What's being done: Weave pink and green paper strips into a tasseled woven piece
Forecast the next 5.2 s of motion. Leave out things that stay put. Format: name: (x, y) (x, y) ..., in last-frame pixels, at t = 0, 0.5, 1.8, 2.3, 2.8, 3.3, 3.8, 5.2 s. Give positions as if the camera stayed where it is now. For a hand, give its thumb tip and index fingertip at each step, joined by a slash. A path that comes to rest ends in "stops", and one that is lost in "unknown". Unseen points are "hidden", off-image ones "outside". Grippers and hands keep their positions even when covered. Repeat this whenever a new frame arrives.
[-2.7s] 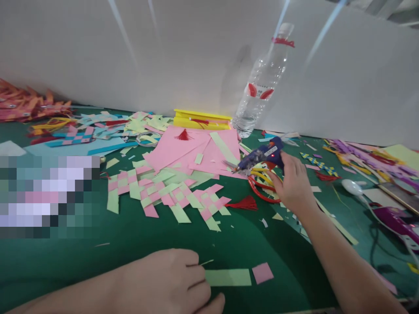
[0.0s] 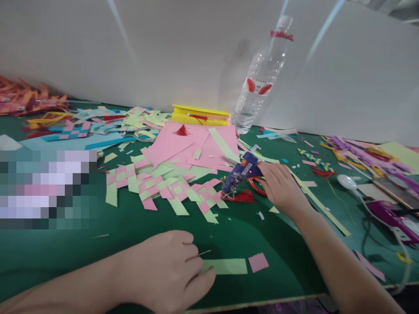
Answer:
blue hot glue gun: (242, 170) (242, 168) (243, 166) (274, 149) (285, 145) (273, 140) (272, 137) (274, 142)
red and yellow scissors: (255, 181) (255, 181) (255, 181) (255, 181) (255, 181) (255, 181) (255, 181) (276, 166)
left hand: (207, 277)/(208, 275) (207, 276)/(206, 275) (205, 274)/(206, 276) (205, 273)/(206, 274) (206, 274)/(205, 273) (207, 269)/(206, 269) (202, 265)/(203, 267) (205, 264)/(209, 260)
right hand: (259, 178)/(253, 162) (259, 177)/(256, 159) (257, 178)/(256, 161) (269, 166)/(284, 149) (281, 151)/(292, 150) (268, 145)/(279, 144) (271, 138)/(274, 132) (276, 171)/(273, 168)

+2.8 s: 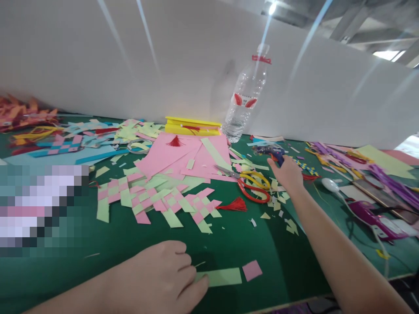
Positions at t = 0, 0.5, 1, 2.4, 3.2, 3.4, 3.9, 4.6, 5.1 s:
blue hot glue gun: (272, 153) (263, 148) (260, 146) (261, 151) stops
red and yellow scissors: (245, 181) (245, 181) (245, 181) (263, 174) (267, 166) (267, 166) (260, 175) (262, 178) (262, 178)
left hand: (201, 286)/(200, 285) (201, 282)/(201, 281) (197, 278)/(198, 280) (200, 276)/(203, 272) (198, 278)/(204, 272) (199, 279)/(204, 273) stops
right hand: (269, 159)/(280, 157) (258, 153)/(268, 151) (260, 147)/(262, 141) (265, 178)/(263, 175) (260, 173)/(267, 169) (260, 175)/(273, 167) (259, 180)/(269, 170) (253, 225)/(254, 222) (251, 222)/(254, 225)

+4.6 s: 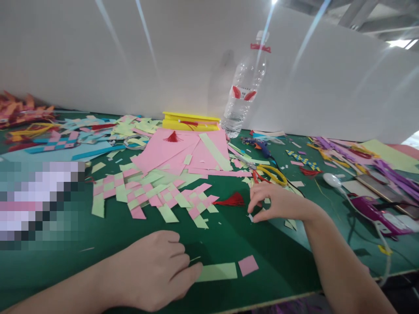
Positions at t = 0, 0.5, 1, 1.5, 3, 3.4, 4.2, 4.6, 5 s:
tiny white scrap: (251, 217) (249, 217) (227, 221) (192, 227) hidden hidden (185, 215) (190, 225) hidden
left hand: (193, 274)/(198, 270) (195, 275)/(198, 270) (192, 270)/(197, 268) (186, 227)/(188, 228) (185, 235)/(185, 249) (193, 237)/(186, 248) (183, 208)/(182, 223) (188, 222)/(189, 230) (191, 241)/(195, 250)
right hand: (250, 220)/(251, 217) (248, 217)/(252, 221) (225, 198)/(228, 200) (193, 232)/(198, 236) (206, 234)/(195, 237) (200, 245)/(194, 246) (247, 172)/(229, 174) (256, 168)/(247, 171) (260, 173)/(269, 173)

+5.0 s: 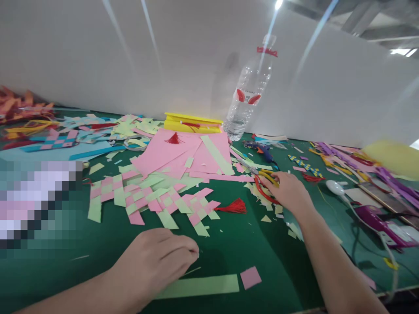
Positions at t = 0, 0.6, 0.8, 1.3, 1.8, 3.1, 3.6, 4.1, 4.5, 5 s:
red and yellow scissors: (262, 176) (270, 169) (276, 166) (258, 196) (261, 180) (267, 179) stops
left hand: (192, 252)/(196, 261) (195, 255)/(195, 264) (193, 257)/(196, 264) (191, 261)/(198, 268) (193, 252)/(199, 255) (188, 240)/(200, 249) (193, 248)/(203, 253) stops
right hand: (263, 179)/(271, 178) (268, 175)/(274, 172) (274, 169)/(274, 166) (259, 177)/(271, 193) (265, 176)/(269, 181) (257, 186)/(258, 188) (252, 187)/(249, 188) (260, 180)/(256, 179) (257, 174)/(250, 172) (255, 172)/(254, 175)

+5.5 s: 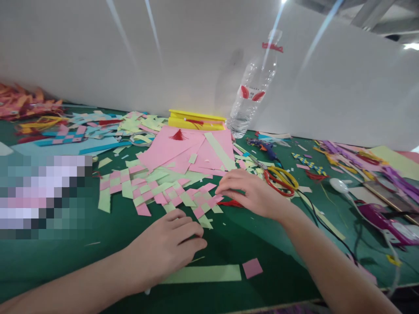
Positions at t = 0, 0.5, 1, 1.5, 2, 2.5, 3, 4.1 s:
small pink paper piece: (218, 193) (219, 191) (214, 198) stops
left hand: (197, 239)/(206, 244) (199, 239)/(207, 244) (206, 226)/(211, 225) (206, 213)/(212, 209) (204, 209)/(210, 206) (205, 211)/(210, 207) (206, 213)/(211, 209) (208, 217)/(212, 210)
right hand: (222, 193)/(214, 198) (222, 187)/(217, 182) (217, 195)/(211, 192) (214, 195)/(209, 192) (216, 191)/(213, 190) (214, 194)/(211, 192) (214, 194)/(210, 193) (214, 192)/(211, 189)

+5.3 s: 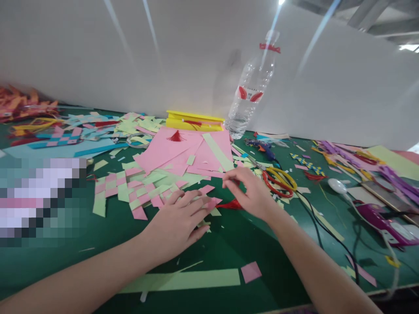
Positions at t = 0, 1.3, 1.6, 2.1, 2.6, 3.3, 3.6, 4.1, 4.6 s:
red and yellow scissors: (270, 175) (270, 170) (273, 167) (256, 183) (256, 193) (237, 179) stops
left hand: (209, 222)/(217, 205) (208, 223)/(216, 208) (208, 223)/(216, 208) (207, 223)/(215, 208) (207, 222)/(214, 211) (207, 223)/(215, 207) (208, 224)/(216, 208) (208, 223)/(213, 212) (208, 224)/(213, 213)
right hand: (227, 182)/(223, 185) (275, 178)/(280, 171) (272, 175)/(277, 165) (262, 193)/(256, 178) (250, 173)/(263, 191) (227, 163)/(238, 177) (226, 167)/(236, 180) stops

